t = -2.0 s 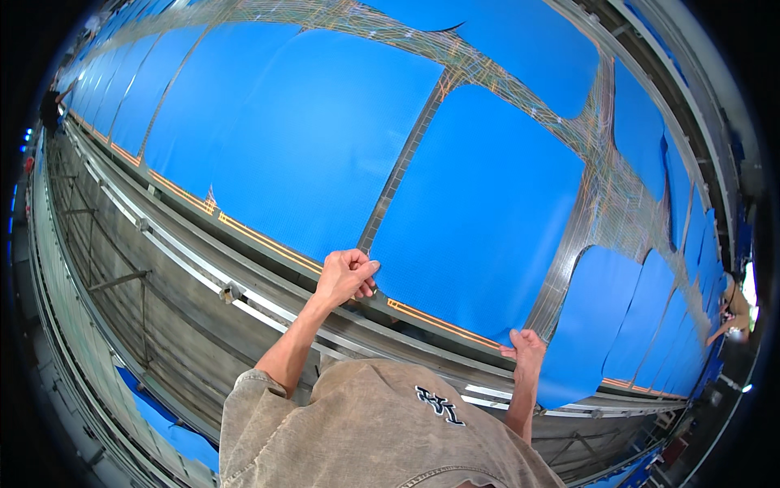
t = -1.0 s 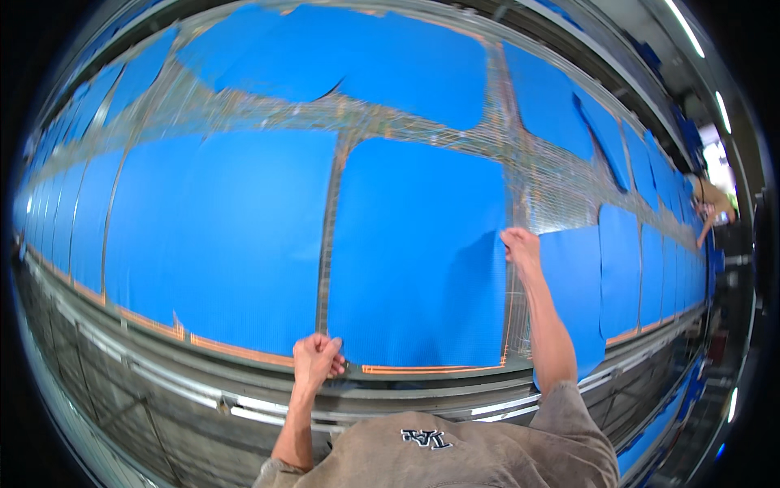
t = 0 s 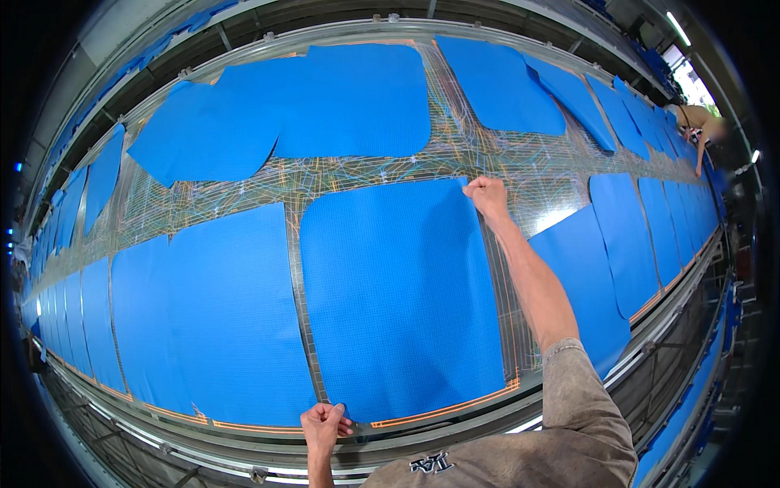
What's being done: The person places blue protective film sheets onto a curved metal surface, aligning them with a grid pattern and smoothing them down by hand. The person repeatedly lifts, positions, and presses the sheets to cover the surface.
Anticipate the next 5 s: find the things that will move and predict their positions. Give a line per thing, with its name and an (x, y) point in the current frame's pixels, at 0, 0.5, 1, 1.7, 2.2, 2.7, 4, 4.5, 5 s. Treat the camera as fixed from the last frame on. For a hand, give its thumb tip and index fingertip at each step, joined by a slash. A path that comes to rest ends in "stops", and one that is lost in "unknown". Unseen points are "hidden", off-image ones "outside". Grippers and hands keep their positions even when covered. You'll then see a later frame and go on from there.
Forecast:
left hand: (339, 404)/(340, 413) (339, 405)/(340, 413) (339, 405)/(341, 413) (340, 405)/(341, 413) (341, 405)/(342, 413) (343, 404)/(344, 412) (348, 399)/(349, 409) (370, 411)/(361, 411) (364, 411)/(360, 412)
right hand: (462, 190)/(467, 191) (462, 189)/(466, 191) (463, 189)/(467, 191) (464, 188)/(467, 190) (464, 188)/(468, 190) (469, 187)/(472, 189) (478, 174)/(479, 175) stops

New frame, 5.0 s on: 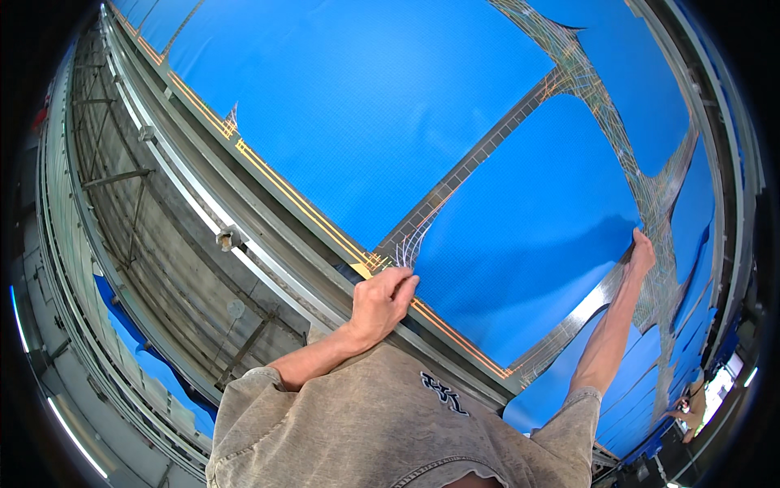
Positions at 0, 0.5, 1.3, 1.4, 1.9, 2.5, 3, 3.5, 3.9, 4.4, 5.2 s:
left hand: (414, 278)/(408, 275) (418, 279)/(412, 273) (412, 277)/(409, 285) (413, 276)/(410, 286) (414, 276)/(410, 286) (413, 277)/(409, 286) (412, 277)/(408, 287) (412, 277)/(405, 286) (410, 279)/(406, 288) (402, 275)/(397, 284) (394, 272)/(389, 282)

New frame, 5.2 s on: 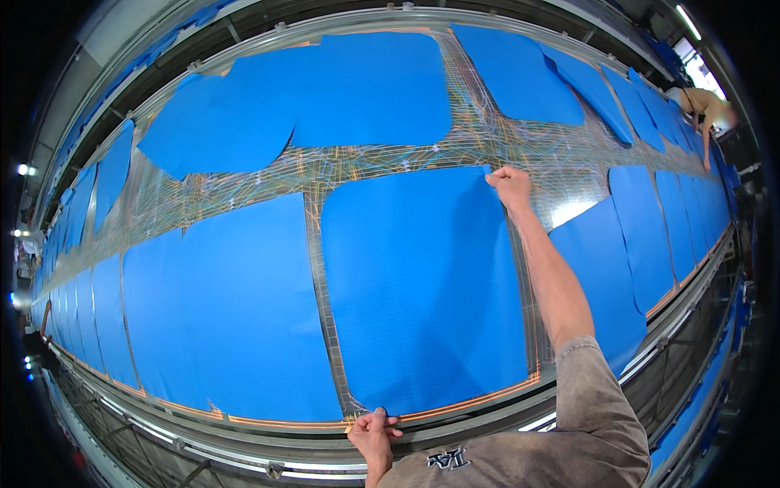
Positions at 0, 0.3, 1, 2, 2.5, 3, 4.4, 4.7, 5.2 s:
blue film sheet: (423, 285) (416, 295) (386, 325) (411, 314) (414, 317) (473, 364) (503, 376) (497, 382) (473, 379)
left hand: (378, 409)/(383, 416) (380, 409)/(385, 415) (406, 415)/(402, 421) (451, 298)/(433, 262) (389, 239)/(360, 213) (424, 391)/(407, 360) (445, 375)/(449, 339) (442, 395)/(449, 360) (466, 420)/(487, 389)
right hand: (487, 178)/(490, 180) (488, 176)/(492, 179) (384, 253)/(381, 215) (427, 213)/(422, 186) (445, 238)/(453, 209) (467, 373)/(470, 346) (551, 337)/(546, 325) (541, 369)/(529, 365) (536, 372)/(528, 366)

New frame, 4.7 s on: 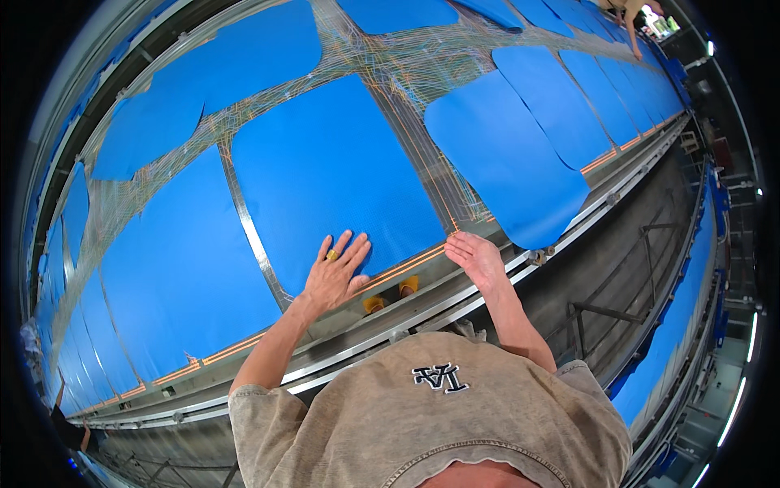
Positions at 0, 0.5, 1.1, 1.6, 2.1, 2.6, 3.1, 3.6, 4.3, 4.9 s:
blue film sheet: (502, 156) (502, 156) (502, 156) (487, 161) (487, 157) (502, 156) (548, 149) (519, 70) (465, 66) (455, 119)
left hand: (369, 276)/(365, 241) (402, 298)/(412, 261) (419, 284)/(424, 247) (466, 261)/(449, 248) (502, 230)/(502, 238) (515, 216)/(520, 221) (508, 203)/(521, 212) (515, 6)/(526, 25) (439, 81)/(443, 98) (439, 184)/(444, 197)
right hand: (465, 232)/(455, 234) (462, 237)/(455, 235) (456, 246)/(445, 248) (578, 189)/(579, 187) (568, 181)/(570, 185) (580, 148)/(589, 161) (635, 122)/(638, 135) (642, 52)/(631, 43) (572, 76)/(573, 80) (548, 150)/(558, 157)

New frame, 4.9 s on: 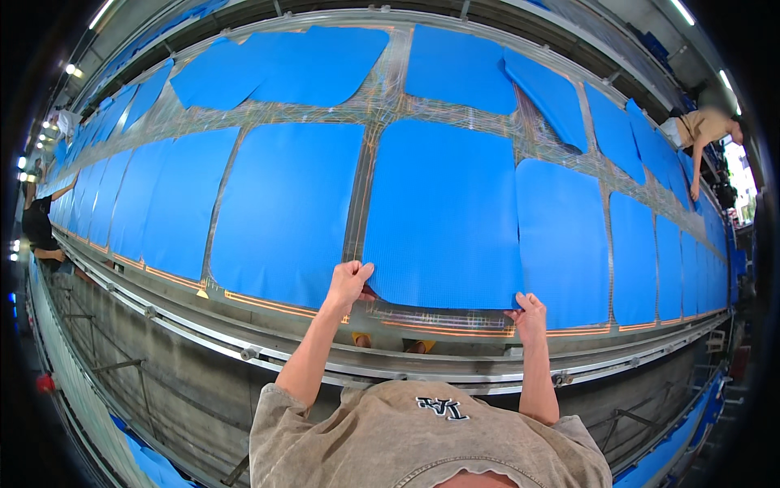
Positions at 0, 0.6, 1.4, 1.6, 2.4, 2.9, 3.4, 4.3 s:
left hand: (371, 264)/(367, 277) (363, 283)/(362, 292) (357, 288)/(356, 297) (356, 290)/(355, 299) (355, 292)/(354, 301) (355, 293)/(355, 302) (353, 294)/(353, 304) (353, 297)/(353, 308)
right hand: (519, 293)/(525, 306) (507, 306)/(508, 312) (503, 311)/(504, 317) (503, 312)/(504, 318) (502, 312)/(501, 317) (502, 313)/(502, 318) (503, 316)/(505, 320) (503, 318)/(505, 324)

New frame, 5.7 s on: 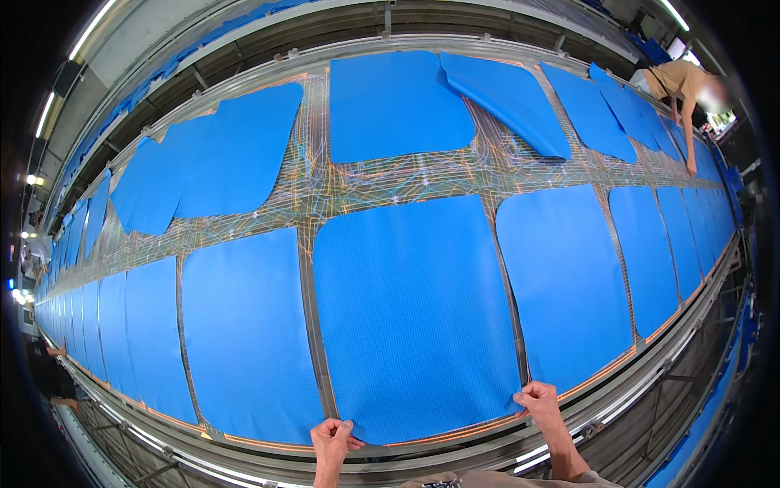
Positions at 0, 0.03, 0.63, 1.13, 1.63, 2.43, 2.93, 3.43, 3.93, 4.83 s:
left hand: (348, 420)/(351, 430) (348, 420)/(351, 429) (348, 420)/(351, 429) (348, 421)/(351, 430) (348, 421)/(351, 430) (353, 414)/(355, 424) (365, 416)/(364, 419) (360, 415)/(364, 418) (359, 412)/(359, 418) (372, 416)/(366, 419)
right hand: (516, 394)/(520, 398) (516, 394)/(520, 398) (516, 395)/(520, 398) (516, 395)/(520, 400) (516, 396)/(520, 399) (521, 385)/(523, 389) (524, 377)/(526, 381) (529, 375)/(531, 375) stops

